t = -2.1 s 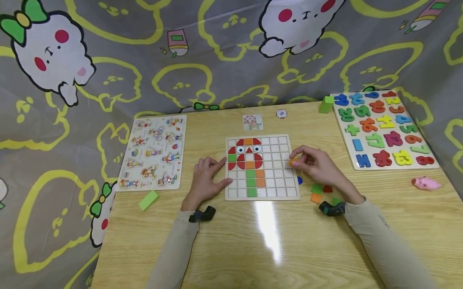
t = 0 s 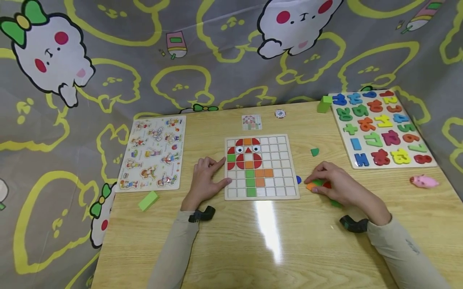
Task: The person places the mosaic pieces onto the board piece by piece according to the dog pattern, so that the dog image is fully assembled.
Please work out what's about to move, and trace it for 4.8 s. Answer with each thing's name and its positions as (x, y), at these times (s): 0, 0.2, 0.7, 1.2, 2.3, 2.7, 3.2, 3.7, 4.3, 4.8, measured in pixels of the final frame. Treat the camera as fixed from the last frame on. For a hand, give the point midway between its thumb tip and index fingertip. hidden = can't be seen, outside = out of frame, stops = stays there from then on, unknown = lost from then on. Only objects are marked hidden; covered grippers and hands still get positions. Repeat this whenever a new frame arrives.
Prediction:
orange square tile: (311, 187) (311, 186) (295, 171) (271, 180) stops
dark green quarter-circle tile: (315, 152) (315, 152) (315, 152) (315, 152) (315, 152) (312, 152) (303, 155) (295, 160) (277, 171) (277, 173)
right hand: (314, 187) (314, 185) (299, 170) (277, 182) (328, 162) (319, 154) (307, 155) (300, 162) (283, 171) (291, 170)

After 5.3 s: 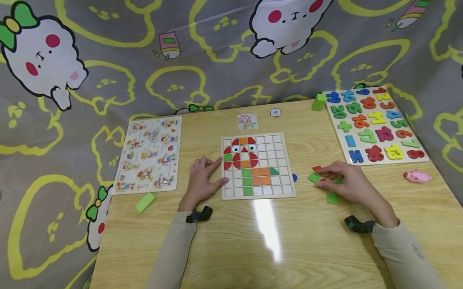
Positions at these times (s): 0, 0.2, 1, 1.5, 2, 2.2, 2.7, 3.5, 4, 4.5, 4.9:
light green square tile: (314, 177) (313, 178) (294, 170) (277, 181) stops
light green square tile: (339, 181) (339, 181) (339, 181) (339, 181) (339, 181) (339, 181) (336, 180) (333, 180) (282, 184) (277, 189) (276, 190)
right hand: (324, 178) (316, 179) (302, 168) (285, 181) (283, 178) (283, 178) (317, 172) (339, 176) (290, 184) (284, 190) (290, 185)

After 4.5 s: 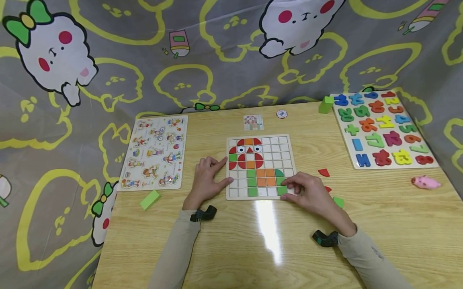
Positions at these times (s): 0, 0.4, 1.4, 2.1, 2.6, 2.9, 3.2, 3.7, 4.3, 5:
red quarter-circle tile: (324, 173) (324, 173) (320, 163) (275, 149) (268, 149) stops
light green square tile: (339, 202) (339, 202) (339, 202) hidden hidden hidden hidden hidden (338, 199) (345, 194)
right hand: (289, 192) (295, 187) (326, 163) (281, 144) (274, 144) (275, 148) (273, 148) (308, 155) (337, 196) (346, 192)

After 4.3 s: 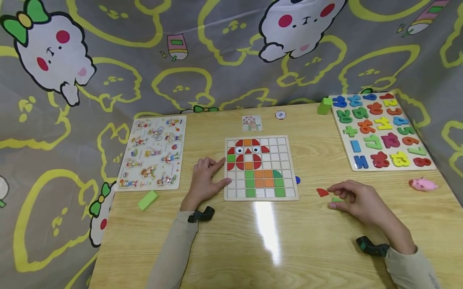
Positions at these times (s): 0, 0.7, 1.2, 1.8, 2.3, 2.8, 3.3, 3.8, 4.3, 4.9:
light green square tile: (336, 201) (343, 195) (293, 159) (266, 156) stops
red quarter-circle tile: (323, 192) (323, 192) (323, 192) hidden hidden (321, 191) (315, 175) (300, 158) (280, 153) (268, 163)
right hand: (335, 197) (344, 193) (301, 160) (273, 156) (282, 156) (325, 187) (319, 174) (304, 157) (283, 155) (272, 165)

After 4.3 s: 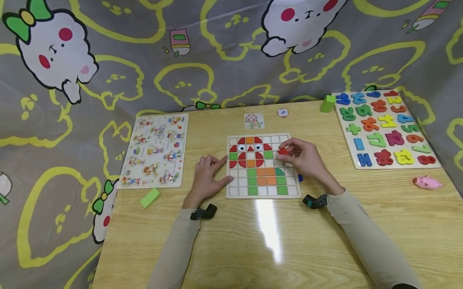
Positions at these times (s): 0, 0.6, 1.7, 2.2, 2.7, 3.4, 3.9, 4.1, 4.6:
red quarter-circle tile: (283, 151) (270, 161) stops
small blue semicircle tile: (300, 177) (300, 177) (300, 177) (300, 177) (301, 177) (297, 154) (297, 154) (297, 154) (302, 155)
right hand: (286, 153) (274, 163) (277, 162) (279, 160) (307, 176) (307, 173) (306, 167) (304, 153) (305, 157)

